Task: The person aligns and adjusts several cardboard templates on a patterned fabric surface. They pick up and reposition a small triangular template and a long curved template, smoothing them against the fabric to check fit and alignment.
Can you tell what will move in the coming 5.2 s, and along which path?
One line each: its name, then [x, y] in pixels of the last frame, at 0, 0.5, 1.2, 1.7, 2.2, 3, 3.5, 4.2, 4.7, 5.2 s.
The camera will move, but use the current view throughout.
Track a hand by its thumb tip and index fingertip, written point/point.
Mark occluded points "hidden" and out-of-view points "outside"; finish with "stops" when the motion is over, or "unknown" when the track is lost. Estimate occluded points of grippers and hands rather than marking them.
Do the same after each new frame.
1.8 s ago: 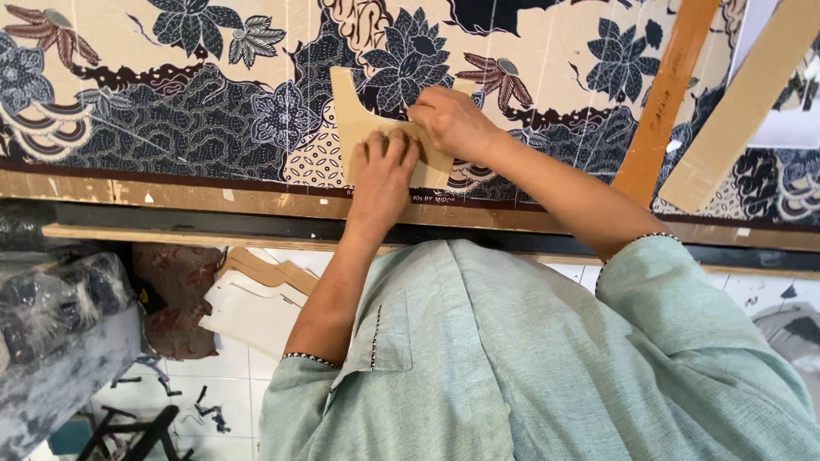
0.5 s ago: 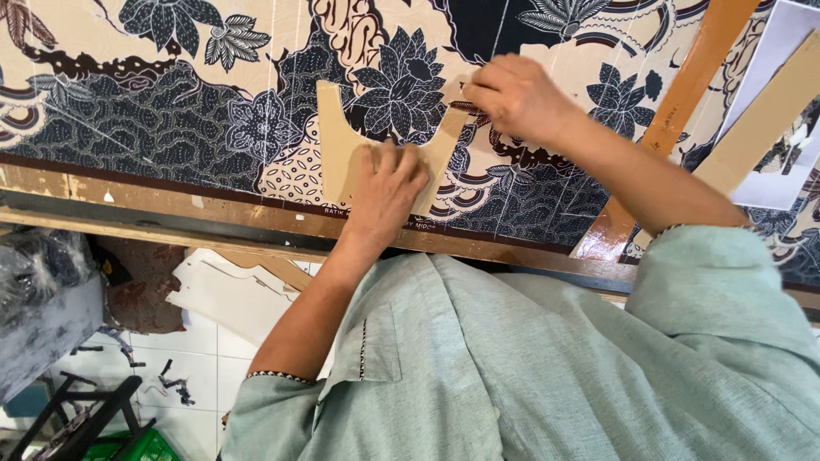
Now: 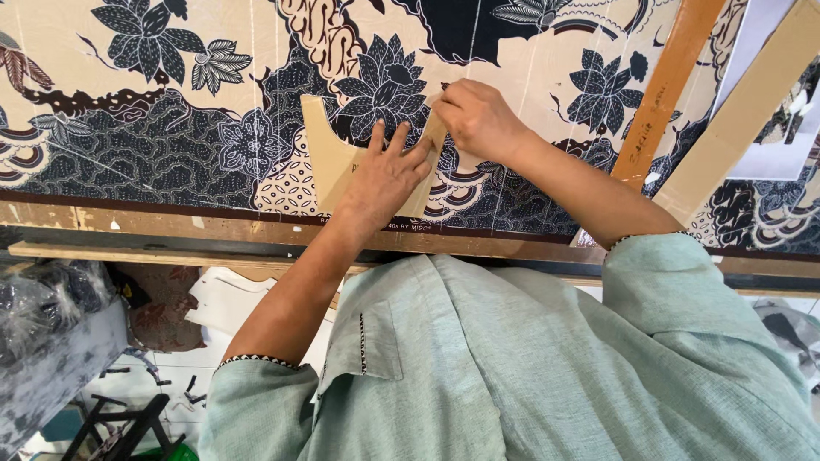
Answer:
small white chalk: [457, 101] [470, 115] [456, 118] [431, 230] [384, 210] [312, 155] hidden hidden [332, 223] hidden
left hand: [403, 180]/[423, 160] [403, 168]/[433, 147] [392, 190]/[428, 147] [397, 200]/[429, 147] [390, 192]/[422, 150] [340, 133]/[344, 134] [362, 133]/[348, 142] [358, 144]/[361, 140] [351, 160]/[344, 137] [327, 190]/[329, 158]
right hand: [449, 118]/[437, 106] [476, 118]/[470, 114] [458, 125]/[460, 126] [437, 235]/[437, 230] [389, 216]/[388, 212] [323, 170]/[316, 158] [312, 126]/[309, 108] [318, 198]/[315, 193] [340, 240]/[333, 228] [333, 227]/[316, 211]

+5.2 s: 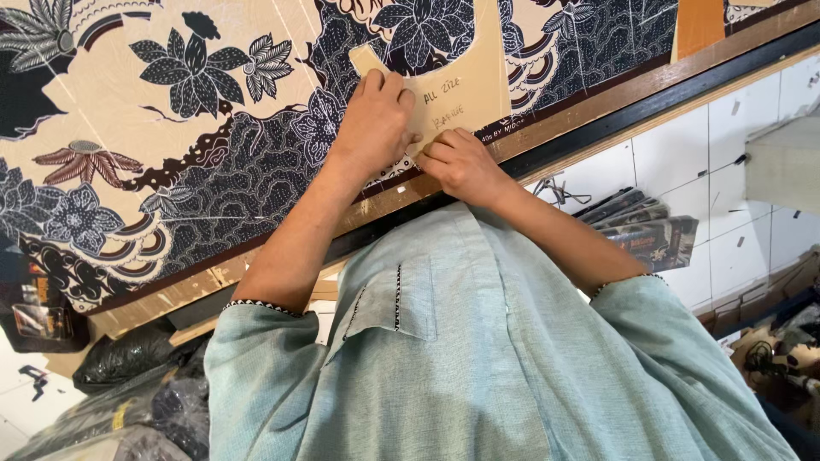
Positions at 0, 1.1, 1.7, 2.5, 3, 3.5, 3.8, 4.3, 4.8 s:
U-shaped tan cardboard template: [445, 100] [442, 100] [442, 101] [430, 227] [508, 207] [576, 150] [586, 134] [592, 35] outside
small white chalk: hidden [543, 110] [497, 93] [498, 250] [586, 231] [741, 202] [730, 181] [704, 113] hidden
left hand: [414, 138]/[404, 104] [409, 129]/[426, 105] [411, 150]/[400, 114] [395, 234]/[398, 214] [463, 222]/[469, 212] [536, 183]/[540, 180] [552, 169]/[555, 164] [564, 85]/[560, 80] [621, 46]/[610, 37]
right hand: [437, 169]/[417, 160] [555, 120]/[545, 114] [497, 96]/[500, 97] [496, 248]/[497, 247] [573, 231]/[577, 228] [729, 204]/[737, 203] [717, 185]/[723, 173] [696, 114]/[690, 125] [702, 1]/outside

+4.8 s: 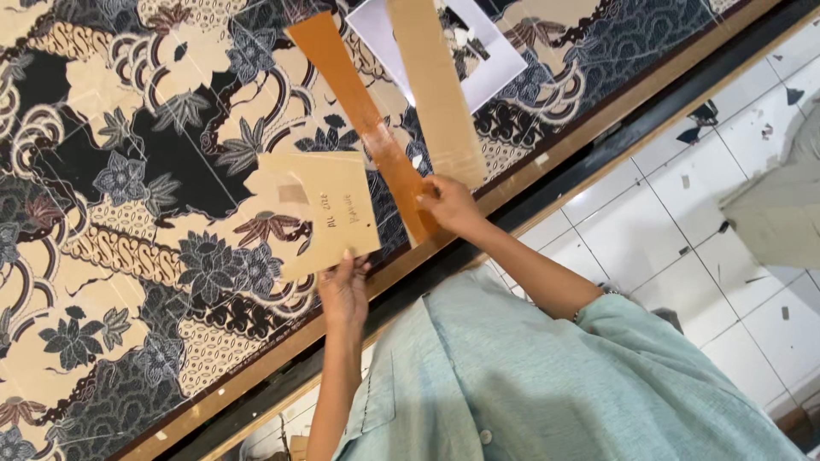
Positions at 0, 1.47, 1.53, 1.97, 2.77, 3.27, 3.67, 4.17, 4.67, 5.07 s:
U-shaped tan cardboard template: [333, 211] [373, 170] [375, 171] [342, 177] [325, 209] [360, 180] [366, 178] [407, 166] [403, 71] outside
long curved orange template: [365, 125] [347, 137] [349, 138] [369, 49] outside stops
long tan cardboard strip: [436, 90] [436, 90] [436, 90] [436, 90] [436, 90] [433, 95] [429, 95] [378, 81] outside outside
left hand: [346, 253]/[341, 247] [383, 215]/[379, 207] [383, 213]/[379, 206] [364, 224]/[359, 218] [352, 246]/[351, 243] [375, 224]/[373, 219] [383, 225]/[384, 221] [413, 218]/[414, 221] [397, 233]/[395, 239] [379, 256]/[371, 248]
right hand: [420, 198]/[423, 186] [419, 220]/[413, 205] [420, 223]/[413, 209] [430, 130]/[424, 123] [431, 116]/[440, 96] [456, 172]/[479, 136] [457, 162]/[467, 155] [438, 185]/[434, 168] [439, 100]/[436, 82] outside

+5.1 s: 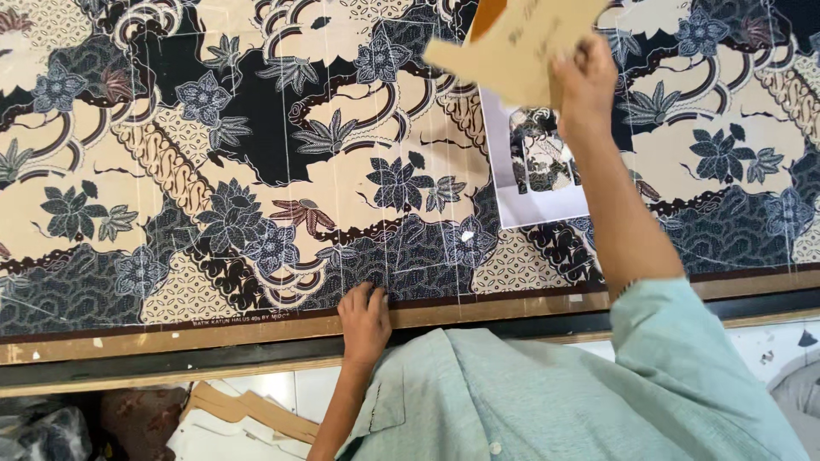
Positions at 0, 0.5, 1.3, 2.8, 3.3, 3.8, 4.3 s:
U-shaped tan cardboard template: [528, 45] [479, 40] hidden hidden hidden hidden hidden
small white chalk: [466, 236] [466, 236] [475, 226] hidden hidden outside hidden
left hand: [384, 299]/[381, 288] [386, 305]/[381, 291] [303, 410]/[306, 399] outside/[204, 447] outside outside outside
right hand: [556, 61]/[567, 43] [459, 196]/[461, 199] [471, 227]/[479, 220] outside outside outside outside

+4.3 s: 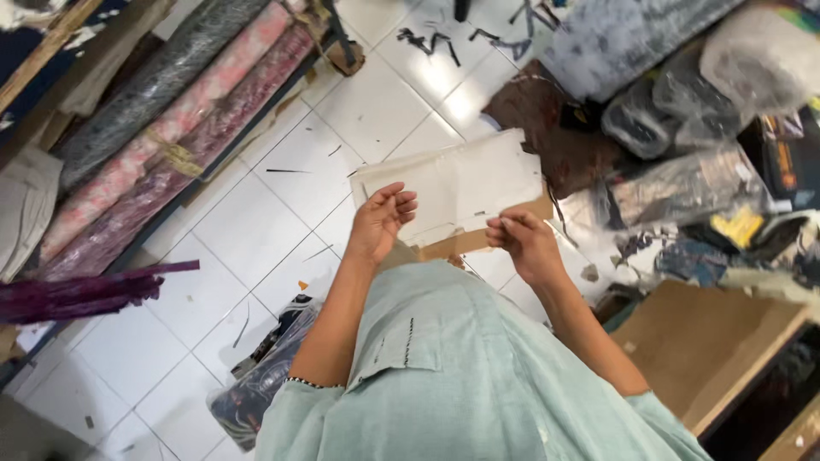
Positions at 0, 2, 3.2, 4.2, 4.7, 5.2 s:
small white triangular template: hidden hidden [545, 250] [778, 453] outside outside
left hand: [391, 198]/[399, 187] outside [552, 254]/[536, 256] [738, 422]/[725, 417] outside outside
right hand: [510, 223]/[504, 221] [382, 276]/[374, 279] [510, 372]/[516, 369] [743, 457]/outside outside outside

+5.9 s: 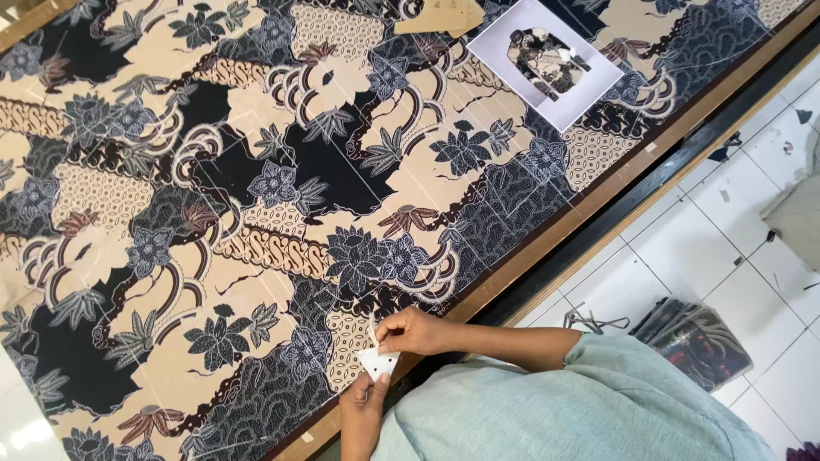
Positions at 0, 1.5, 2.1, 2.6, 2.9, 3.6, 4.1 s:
small white triangular template: [377, 362] [376, 373] [374, 379] [366, 372] [376, 373] [331, 372] [347, 372]
left hand: [385, 378]/[388, 385] [356, 379]/[366, 388] [371, 379]/[379, 385] [361, 380]/[371, 383] [373, 382]/[384, 396] [329, 384]/[354, 379] [341, 382]/[365, 378]
right hand: [383, 353]/[380, 347] [388, 374]/[389, 365] [384, 373]/[386, 366] [385, 359]/[379, 351] [387, 360]/[381, 357] [367, 400]/[354, 380] [380, 386]/[373, 374]

